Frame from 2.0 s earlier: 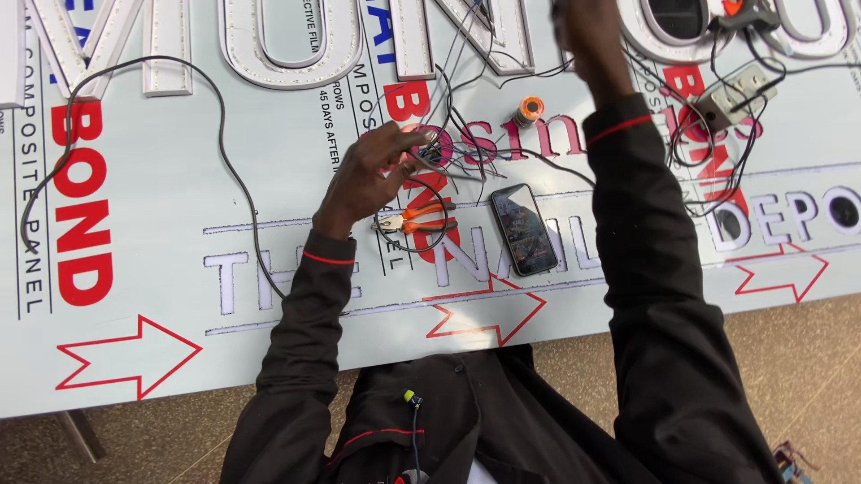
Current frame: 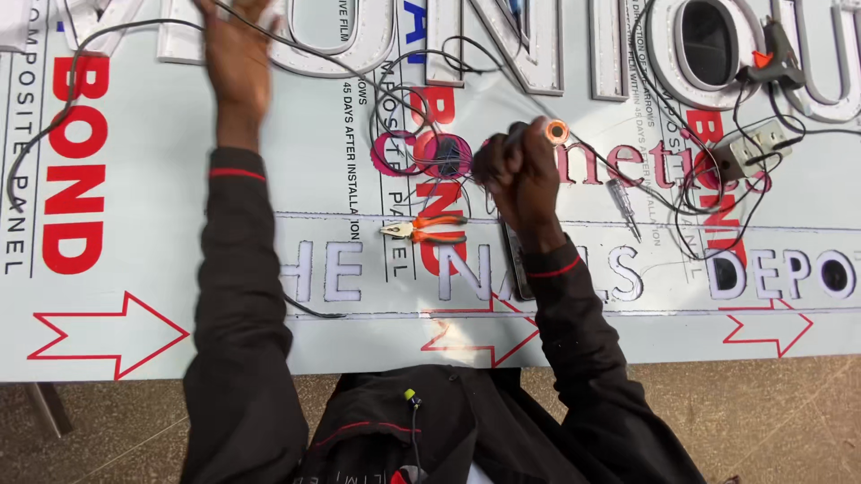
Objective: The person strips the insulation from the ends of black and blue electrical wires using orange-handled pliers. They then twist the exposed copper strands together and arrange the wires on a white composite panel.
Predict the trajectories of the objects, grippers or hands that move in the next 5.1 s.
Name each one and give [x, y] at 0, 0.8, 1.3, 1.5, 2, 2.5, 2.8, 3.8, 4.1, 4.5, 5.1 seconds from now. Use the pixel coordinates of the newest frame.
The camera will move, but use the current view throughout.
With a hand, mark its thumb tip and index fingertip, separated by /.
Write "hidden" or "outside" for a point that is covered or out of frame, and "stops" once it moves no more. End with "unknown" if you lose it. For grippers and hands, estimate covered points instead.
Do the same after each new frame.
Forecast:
thick black cable: hidden [343, 120] [351, 125] [365, 132] [472, 168] [372, 97] [330, 82] [364, 102] [253, 66] [334, 108] [415, 151]
thin blue and black wires: [451, 151] [488, 173] [488, 173] [488, 173] [481, 193] [462, 167] [387, 146] [429, 151] [435, 109] [463, 184] [483, 190]
right hand: [534, 129]/[513, 176] [548, 228]/[543, 219] [552, 233]/[543, 226] [559, 226]/[547, 215] [479, 158]/[470, 153] [503, 147]/[485, 105] [459, 201]/[435, 139] [443, 162]/[443, 162] [497, 123]/[511, 126] [551, 229]/[538, 215] [504, 192]/[505, 191]

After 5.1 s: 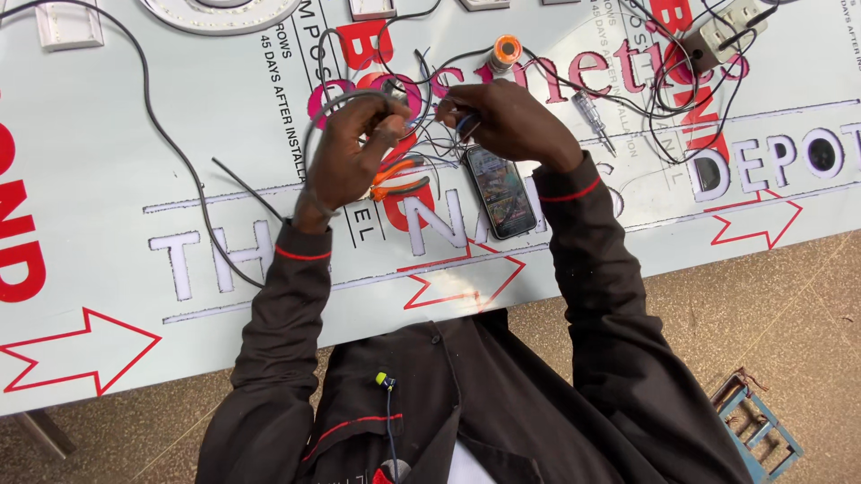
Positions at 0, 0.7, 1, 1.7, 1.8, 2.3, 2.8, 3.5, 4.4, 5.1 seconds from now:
thick black cable: [336, 104] [356, 108] [344, 99] [198, 50] [183, 69] [163, 75] [72, 117] [231, 120] outside [132, 134]
thin blue and black wires: [430, 134] [446, 143] [445, 143] [317, 117] [287, 76] [206, 65] [350, 118] [357, 96] outside [199, 89]
left hand: [395, 119]/[406, 118] [408, 128]/[415, 141] [403, 123]/[410, 132] [266, 67]/[296, 101] [210, 36]/[244, 44] outside/[144, 2] [53, 34]/[79, 42] [324, 140]/[326, 128] outside [132, 70]/[121, 64]
right hand: [449, 132]/[450, 131] [509, 162]/[501, 162] [498, 151]/[490, 149] [315, 150]/[347, 159] [296, 80]/[297, 120] [207, 21]/[251, 94] [442, 40]/[452, 104] [366, 6]/[360, 72] outside [177, 132]/[184, 127]

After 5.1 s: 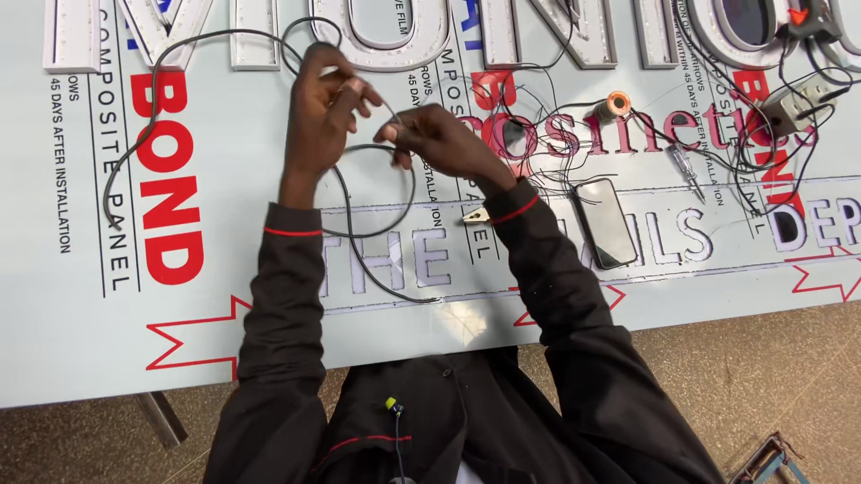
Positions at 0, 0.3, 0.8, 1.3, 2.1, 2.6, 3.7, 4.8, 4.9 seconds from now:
thick black cable: [343, 141] [360, 137] [341, 108] [194, 64] [354, 90] [379, 101] [366, 79] [202, 74] [219, 72]
thin blue and black wires: [387, 110] [384, 110] [365, 90] [436, 153] [458, 167] [468, 184] [409, 152] [442, 215] [443, 209]
left hand: [361, 90]/[353, 85] [366, 109]/[371, 99] [333, 41]/[344, 38] [83, 4]/[112, 2] [455, 136]/[433, 116] [432, 132]/[433, 115] [378, 78]/[402, 81] [103, 24]/[109, 7] [127, 18]/[153, 7]
right hand: [385, 143]/[379, 140] [406, 117]/[380, 121] [407, 33]/[391, 83] [564, 132]/[553, 178] [524, 127]/[496, 149] [509, 144]/[533, 105] [443, 77]/[433, 132] [523, 164]/[525, 213] [533, 113]/[528, 163]

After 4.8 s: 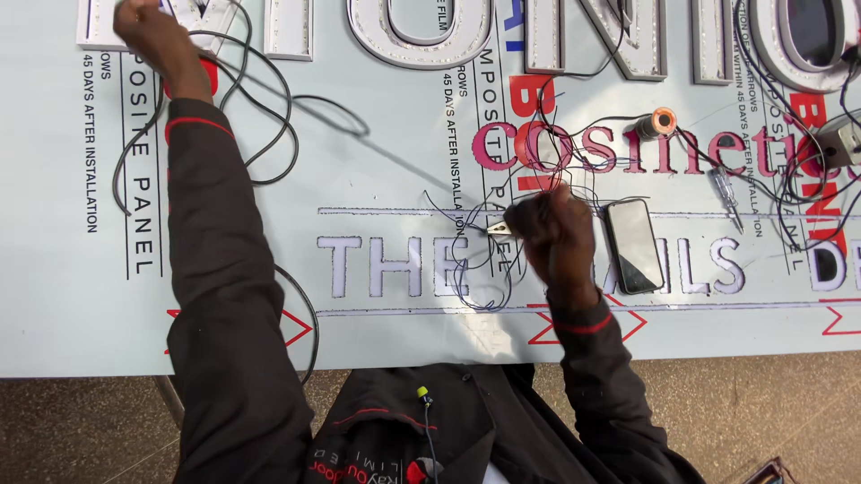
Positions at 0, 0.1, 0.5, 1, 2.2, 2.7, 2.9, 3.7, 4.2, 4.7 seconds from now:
thick black cable: [235, 67] [253, 68] [389, 73] [398, 74] [305, 82] [226, 90] [219, 102] [262, 92] [270, 95] [285, 93]
thin blue and black wires: [474, 235] [474, 226] [477, 214] [473, 237] [386, 208] [383, 233] [395, 244] [460, 237] [439, 192] [425, 193]
left hand: [140, 15]/outside [165, 10]/outside [383, 85]/[379, 92] [429, 142]/[427, 144] [328, 89]/[325, 86] [123, 66]/[146, 57] [117, 64]/[138, 56] [284, 93]/[257, 73] [313, 109]/[326, 96] [324, 104]/[351, 116]
right hand: [565, 191]/[560, 239] [578, 133]/[567, 184] [489, 138]/[497, 163] [451, 145]/[464, 106] [386, 111]/[386, 163] [404, 232]/[429, 264] [419, 242]/[443, 274] [424, 141]/[441, 106] [334, 136]/[340, 140] [363, 146]/[360, 165]

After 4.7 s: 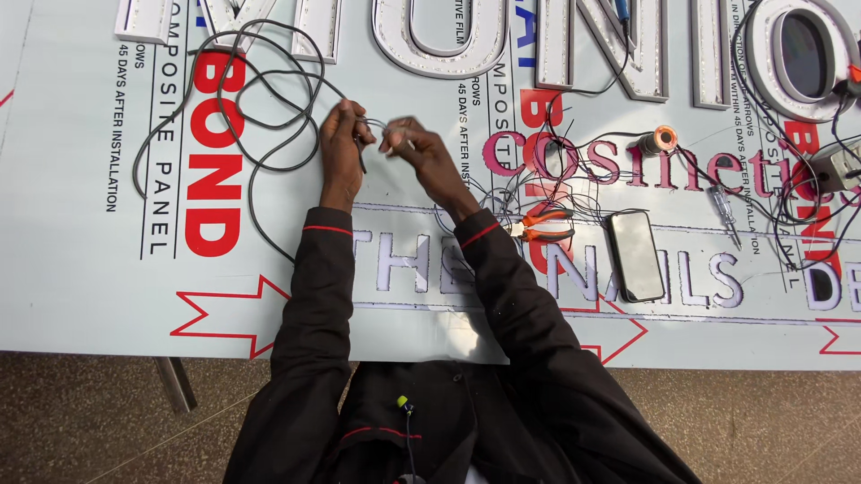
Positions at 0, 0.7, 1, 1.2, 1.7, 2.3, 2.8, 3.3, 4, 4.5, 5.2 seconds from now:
orange-handled pliers: [540, 223] [540, 223] [540, 223] [540, 223] [540, 223] [540, 223] [540, 223] [540, 223] [528, 224] [522, 225] [544, 204]
thick black cable: [309, 81] [285, 55] [258, 50] [160, 120] [168, 120] stops
thin blue and black wires: [437, 181] [474, 208] [459, 193] [483, 200] [457, 208] [458, 212] [490, 233] [502, 238] [515, 226] [505, 234] [495, 228]
left hand: [347, 91]/[371, 105] [307, 58]/[319, 68] [180, 13]/[198, 15] [42, 22]/[63, 32] [428, 161]/[449, 168] [417, 156]/[431, 155] [426, 125]/[436, 127] [493, 179]/[453, 149] [533, 226]/[536, 229] [476, 231]/[482, 228] [466, 159]/[469, 160]
right hand: [382, 131]/[377, 150] [346, 80]/[367, 127] [363, 135]/[386, 171] [538, 122]/[519, 163] [452, 160]/[436, 174] [454, 211]/[450, 233] [507, 217]/[486, 220] [524, 209]/[520, 215] [544, 221]/[528, 219] [534, 250]/[526, 222] [529, 240]/[517, 216]

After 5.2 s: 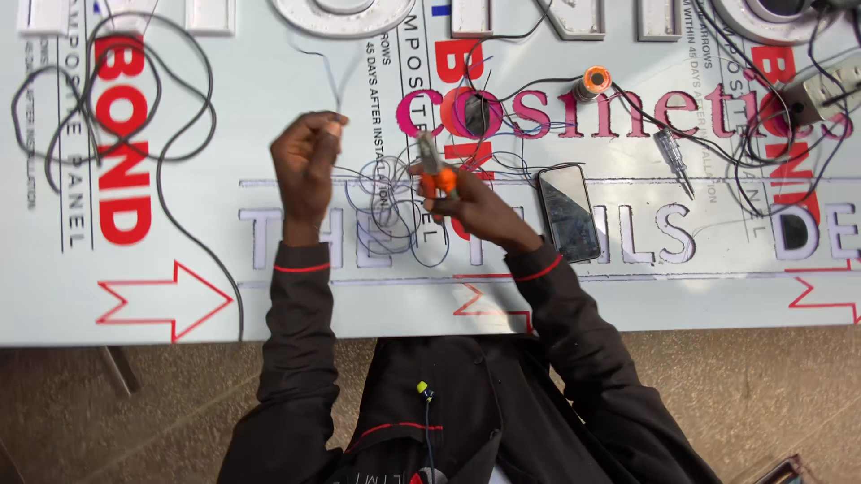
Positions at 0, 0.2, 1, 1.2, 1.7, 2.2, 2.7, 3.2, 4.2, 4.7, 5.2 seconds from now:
orange-handled pliers: [435, 172] [391, 161] [350, 138] [363, 143] [363, 138] [347, 144] [350, 142] [423, 103] [429, 71] [444, 71] [436, 65]
thin blue and black wires: [381, 202] [377, 208] [362, 198] [364, 202] [366, 203] [359, 203] [358, 206] [354, 192] [327, 184] [319, 186] [329, 185]
left hand: [333, 131]/[341, 132] [366, 134]/[375, 132] [336, 142]/[319, 87] [349, 138]/[342, 120] [346, 134]/[355, 151] [336, 144]/[346, 161] [330, 135]/[338, 145] [238, 114]/[252, 123] [297, 142]/[308, 158] [303, 160]/[318, 155] [307, 161]/[319, 163]
right hand: [425, 211]/[415, 187] [389, 202]/[387, 155] [350, 168]/[345, 142] [356, 158]/[358, 141] [354, 153]/[359, 146] [345, 152]/[336, 137] [352, 158]/[354, 146] [433, 132]/[426, 99] [404, 80]/[425, 65] [421, 69]/[441, 58] [414, 72]/[433, 61]

